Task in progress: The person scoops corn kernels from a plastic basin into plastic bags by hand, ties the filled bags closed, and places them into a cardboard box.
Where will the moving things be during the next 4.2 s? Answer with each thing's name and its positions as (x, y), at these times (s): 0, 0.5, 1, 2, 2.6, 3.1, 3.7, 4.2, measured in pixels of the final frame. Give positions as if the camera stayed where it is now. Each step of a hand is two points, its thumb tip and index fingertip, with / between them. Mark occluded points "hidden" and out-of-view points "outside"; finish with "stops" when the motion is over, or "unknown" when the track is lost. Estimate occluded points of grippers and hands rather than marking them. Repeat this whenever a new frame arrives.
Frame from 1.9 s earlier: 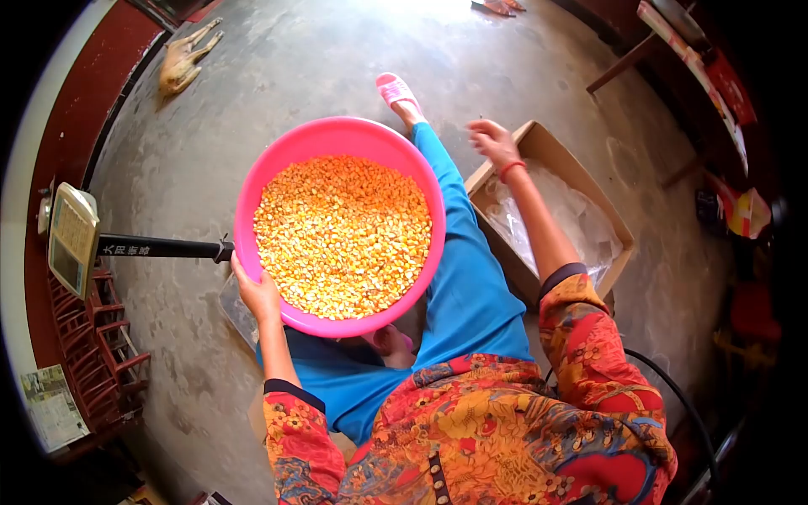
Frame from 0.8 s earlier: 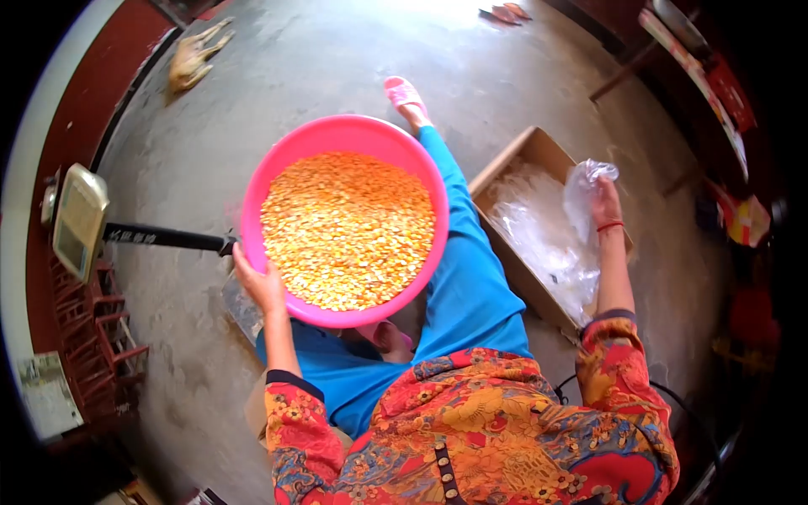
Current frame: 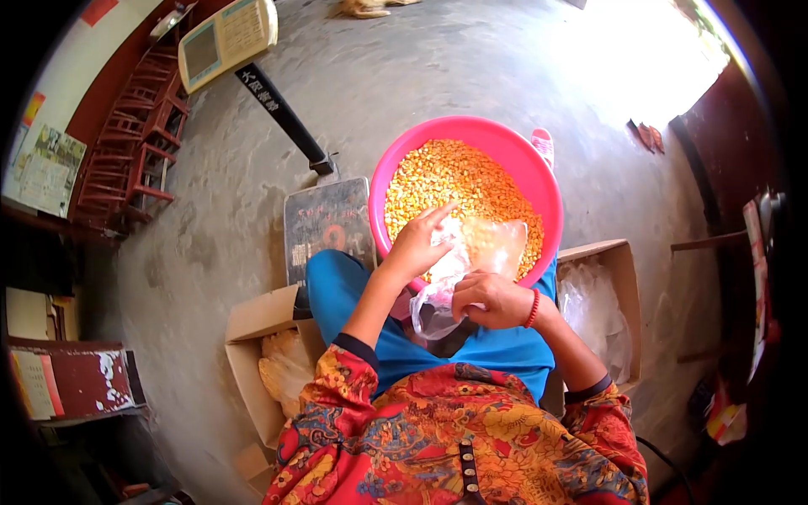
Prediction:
clear plastic bag: (470, 259) (484, 243) (462, 237) (482, 257) (470, 251) (486, 252) (482, 255) (474, 238)
left hand: (452, 245)/(453, 204) (431, 236)/(430, 236) (430, 231)/(437, 233) (435, 256)/(436, 250) (439, 249)/(443, 241) (451, 263)/(452, 256) (455, 252)/(455, 247) (435, 225)/(441, 226)
right hand: (471, 313)/(464, 314) (551, 259)/(543, 260) (492, 270)/(481, 249) (456, 279)/(451, 267) (467, 244)/(462, 204) (434, 197)/(426, 189) (455, 185)/(459, 185) (457, 212)/(450, 215)

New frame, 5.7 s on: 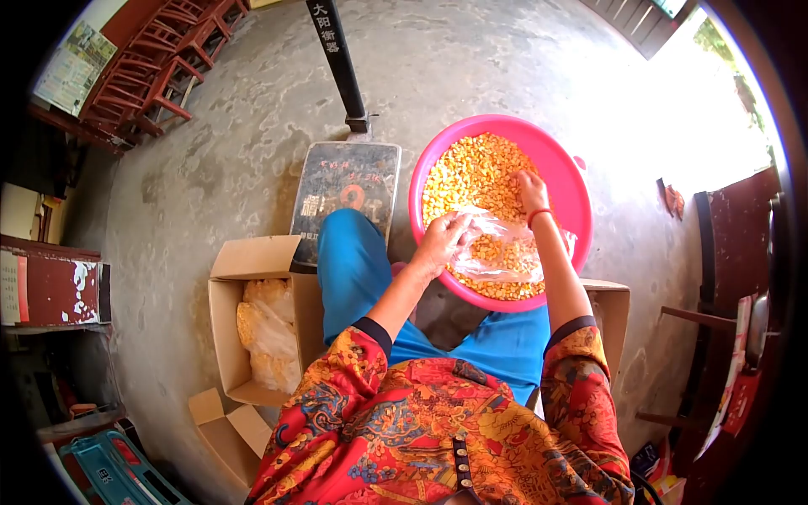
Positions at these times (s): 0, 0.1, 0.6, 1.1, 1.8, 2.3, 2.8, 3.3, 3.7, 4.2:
left hand: (469, 216)/(475, 223) (472, 214)/(475, 220) (467, 211)/(466, 216) (470, 216)/(473, 216) (487, 235)/(487, 224) (465, 210)/(475, 221) (484, 230)/(484, 234) (484, 235)/(482, 225) (478, 225)/(483, 216) (479, 223)/(481, 228)
right hand: (516, 174)/(514, 170) (535, 166)/(527, 165) (503, 214)/(493, 219) (497, 171)/(494, 159) (526, 170)/(519, 175) (529, 190)/(520, 202) (535, 181)/(527, 184) (505, 185)/(509, 176) (534, 167)/(526, 167) (550, 194)/(542, 198)

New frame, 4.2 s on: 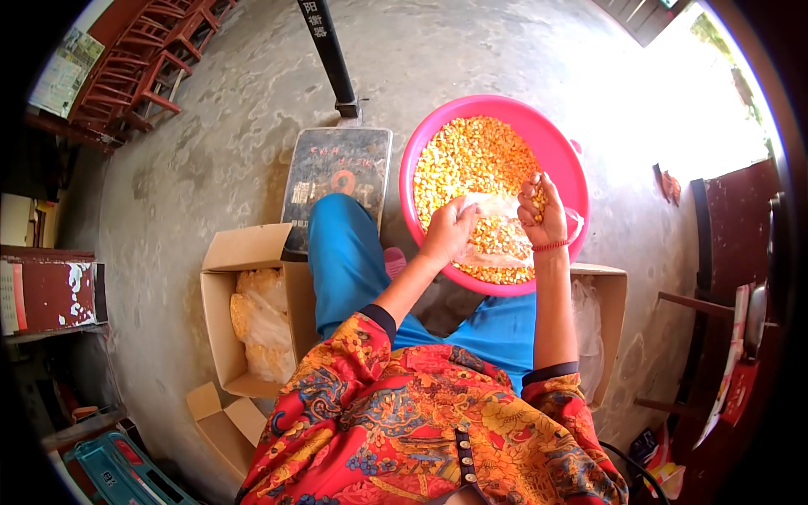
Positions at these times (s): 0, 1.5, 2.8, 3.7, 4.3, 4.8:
left hand: (473, 206)/(475, 210) (473, 210)/(473, 206) (471, 204)/(476, 203) (470, 205)/(473, 199) (458, 193)/(470, 200) (472, 205)/(478, 205)
right hand: (546, 175)/(537, 179) (463, 168)/(469, 162) (519, 163)/(519, 157) (492, 140)/(481, 145) (505, 188)/(497, 202) (529, 172)/(529, 172)

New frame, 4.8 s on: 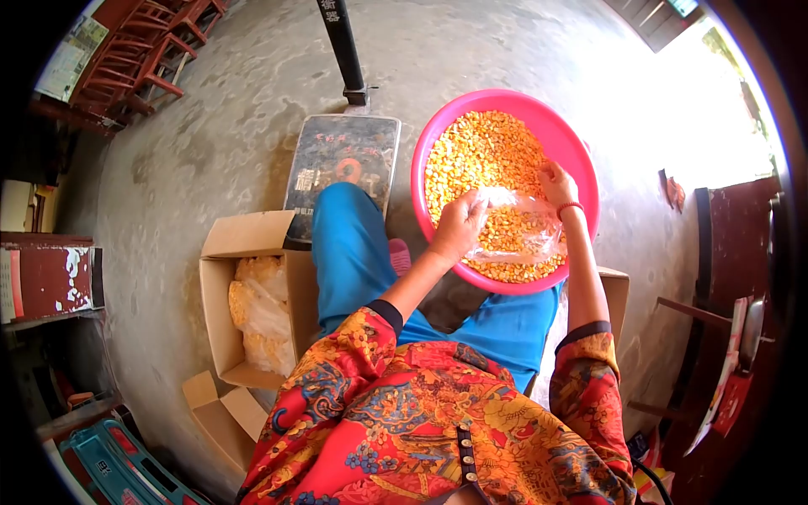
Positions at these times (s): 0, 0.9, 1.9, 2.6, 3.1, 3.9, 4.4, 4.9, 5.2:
left hand: (485, 201)/(490, 201) (482, 199)/(486, 195) (486, 197)/(493, 199) (491, 200)/(494, 196) (471, 184)/(484, 195) (501, 211)/(503, 207) (502, 215)/(502, 211) (491, 200)/(494, 199) (471, 185)/(478, 187)
right hand: (541, 171)/(541, 170) (514, 142)/(505, 145) (536, 163)/(532, 177) (455, 157)/(464, 151) (543, 141)/(534, 152) (542, 167)/(540, 168) (494, 152)/(505, 152) (508, 131)/(500, 136) (535, 159)/(525, 165)

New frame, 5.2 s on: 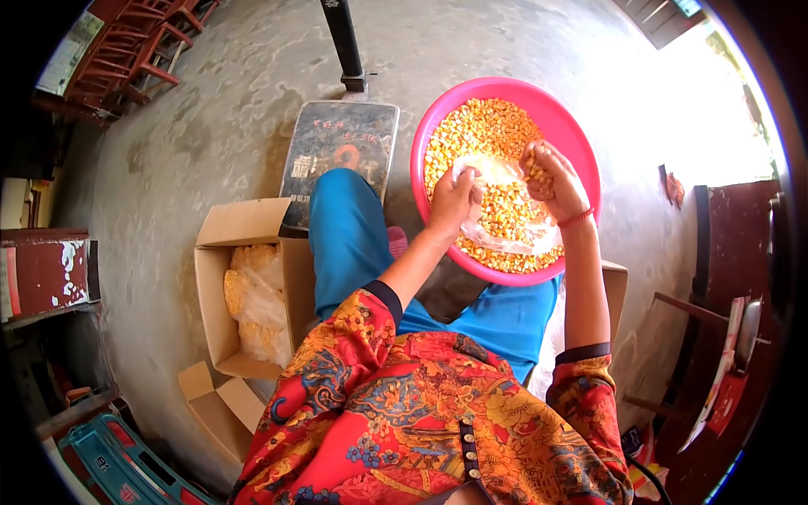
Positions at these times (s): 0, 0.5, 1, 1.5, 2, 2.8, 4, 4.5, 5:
clear plastic bag: (509, 210) (518, 218) (513, 221) (512, 220) (512, 214) (547, 170) (529, 171) stops
left hand: (472, 172)/(479, 175) (490, 198)/(490, 196) (495, 216)/(491, 211) (488, 205)/(486, 200) (476, 181)/(476, 181) (521, 108)/(526, 115) (470, 145)/(468, 136) (477, 148)/(476, 151) (473, 139)/(481, 152)
right hand: (538, 148)/(529, 154) (537, 158)/(532, 159) (504, 143)/(513, 142) (507, 121)/(495, 126) (523, 173)/(510, 180) (626, 174)/(615, 172) (460, 220)/(454, 212) (469, 216)/(473, 212) (500, 192)/(494, 203)

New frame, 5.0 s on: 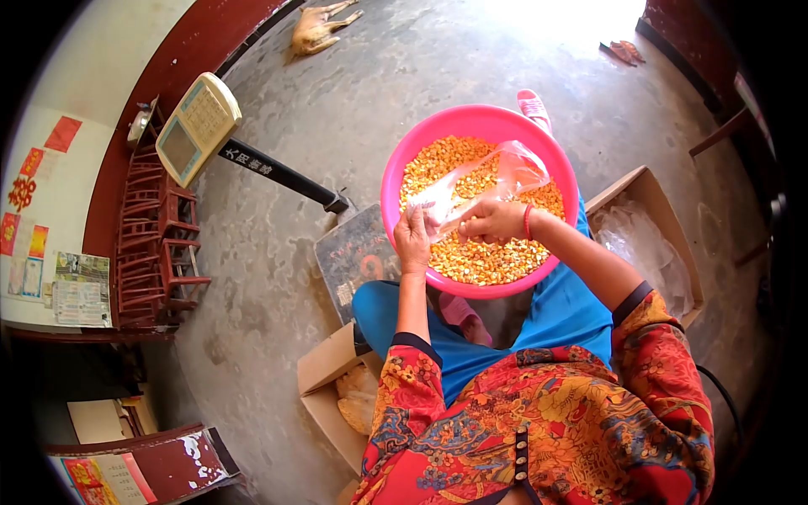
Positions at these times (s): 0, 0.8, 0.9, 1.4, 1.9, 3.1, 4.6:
clear plastic bag: (478, 187) (472, 183) (477, 182) (479, 174) (477, 178) (461, 182) (457, 180)
left hand: (415, 205)/(432, 207) (427, 216)/(421, 195) (429, 218)/(437, 204) (428, 212)/(421, 186) (432, 211)/(425, 190) (434, 214)/(411, 186) (434, 215)/(413, 187)
right hand: (460, 228)/(466, 238) (489, 160)/(476, 146) (489, 174)/(479, 167) (450, 185)/(442, 173) (484, 260)/(475, 250) (453, 164)/(449, 156) (453, 216)/(465, 229)

